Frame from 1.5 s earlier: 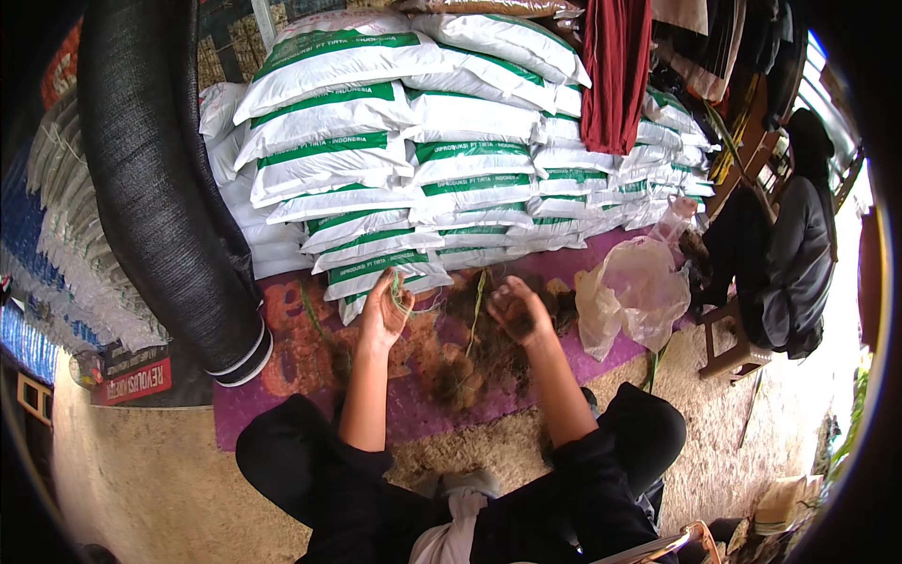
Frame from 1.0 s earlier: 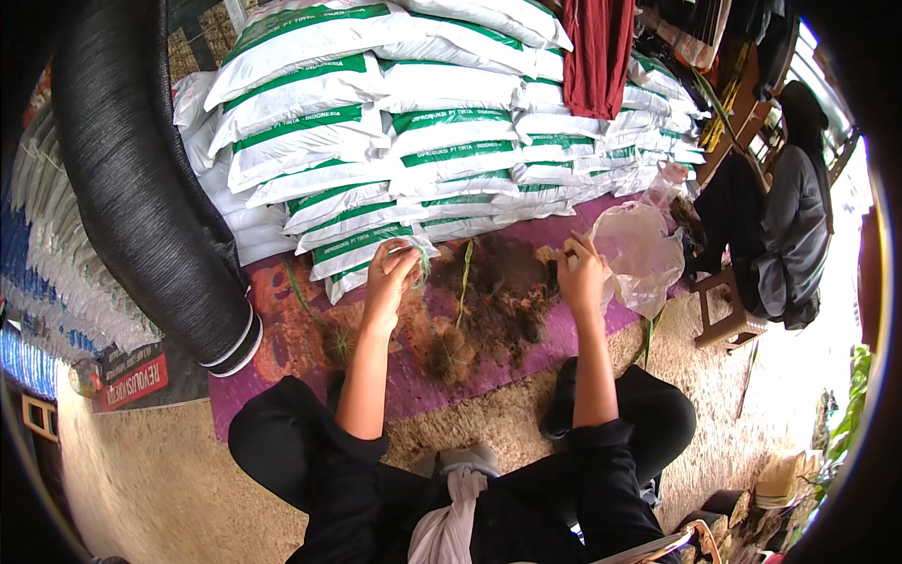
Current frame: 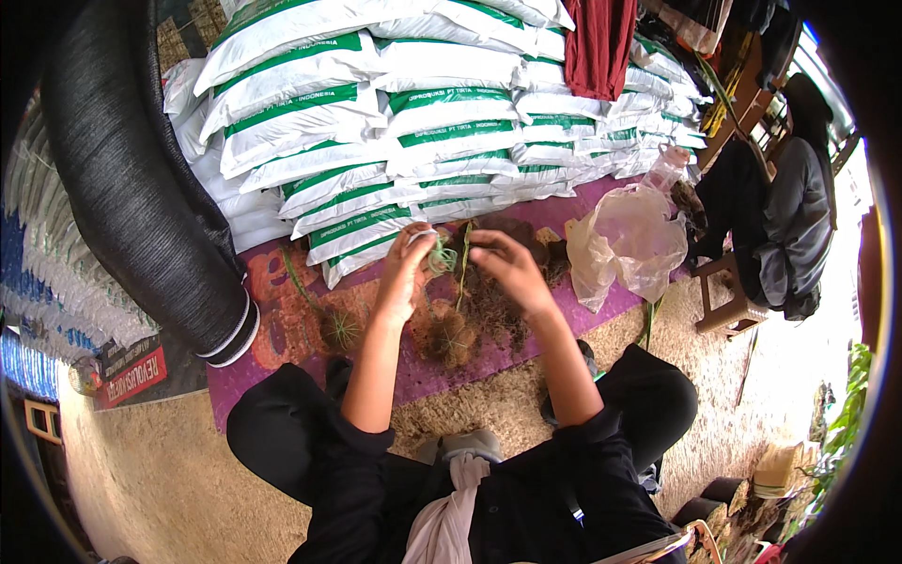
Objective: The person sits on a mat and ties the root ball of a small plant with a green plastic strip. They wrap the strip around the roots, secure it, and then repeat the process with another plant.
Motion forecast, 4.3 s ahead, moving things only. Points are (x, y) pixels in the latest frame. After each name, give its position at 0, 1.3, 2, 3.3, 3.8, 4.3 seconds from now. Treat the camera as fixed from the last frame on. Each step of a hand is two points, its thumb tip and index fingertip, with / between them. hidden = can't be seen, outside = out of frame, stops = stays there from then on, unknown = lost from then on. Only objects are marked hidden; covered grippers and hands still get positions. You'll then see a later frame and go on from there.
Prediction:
tangled green plastic string: (441, 257) (471, 264) (453, 248) (458, 255) (437, 260) (359, 259)
left hand: (429, 236)/(430, 228) (466, 266)/(467, 258) (428, 242)/(434, 240) (437, 248)/(442, 236) (385, 236)/(413, 225) (297, 229)/(328, 206)
right hand: (476, 253)/(471, 239) (496, 244)/(491, 247) (489, 240)/(487, 243) (476, 254)/(474, 255) (517, 239)/(511, 240) (540, 185)/(539, 189)

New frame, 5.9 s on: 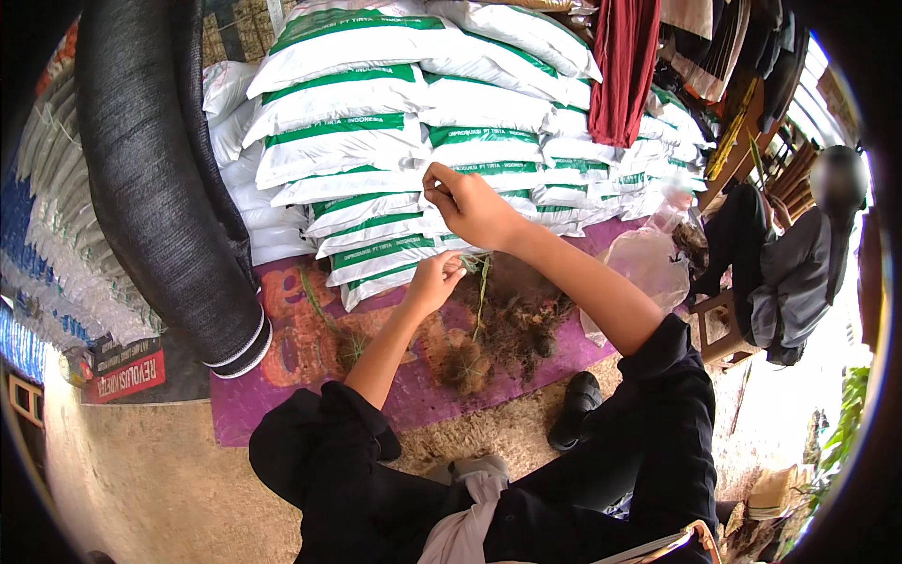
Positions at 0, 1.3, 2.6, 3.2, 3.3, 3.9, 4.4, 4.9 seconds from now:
tangled green plastic string: (467, 264) (455, 271) (467, 273) (472, 277) (472, 278) (479, 281) (472, 274) (481, 280)
left hand: (463, 270)/(460, 254) (445, 257)/(452, 257) (444, 263)/(441, 256) (469, 278)/(467, 271) (469, 279)/(467, 272) (461, 273)/(460, 271) (463, 261)/(462, 252) (464, 267)/(463, 263)
right hand: (432, 192)/(432, 186) (456, 259)/(458, 252) (478, 266)/(481, 261) (481, 281)/(481, 270) (481, 281)/(482, 271) (501, 257)/(504, 244) (479, 274)/(478, 270) (495, 260)/(496, 253)

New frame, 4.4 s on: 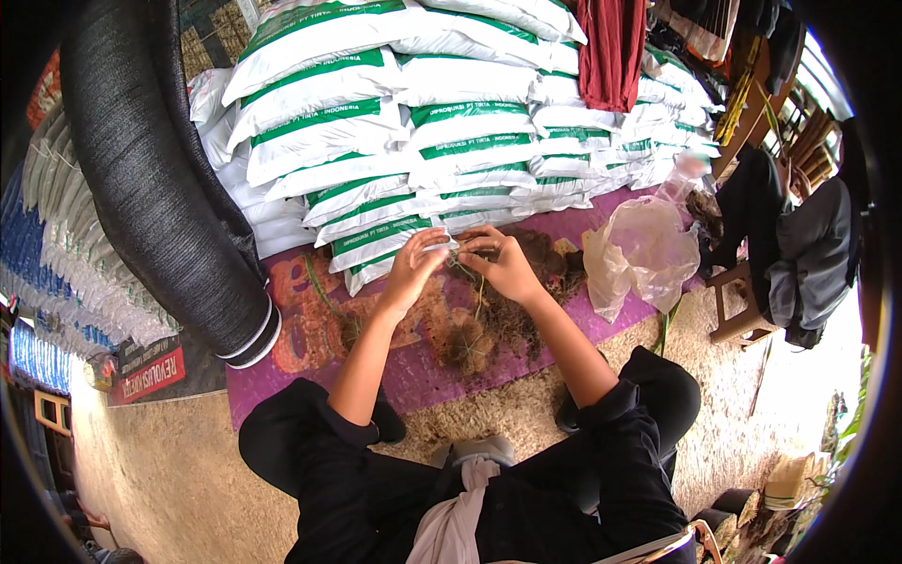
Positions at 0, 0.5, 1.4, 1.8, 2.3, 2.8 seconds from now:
tangled green plastic string: (457, 259) (467, 264) (459, 269) (457, 274) (434, 269) (456, 268)
left hand: (446, 247)/(447, 237) (449, 252)/(450, 248) (435, 254)/(434, 253) (444, 256)/(445, 258) (411, 245)/(417, 247) (444, 247)/(447, 246)
right hand: (464, 259)/(463, 255) (480, 244)/(481, 236) (484, 250)/(483, 240) (472, 261)/(469, 249) (492, 243)/(490, 241) (461, 263)/(460, 252)

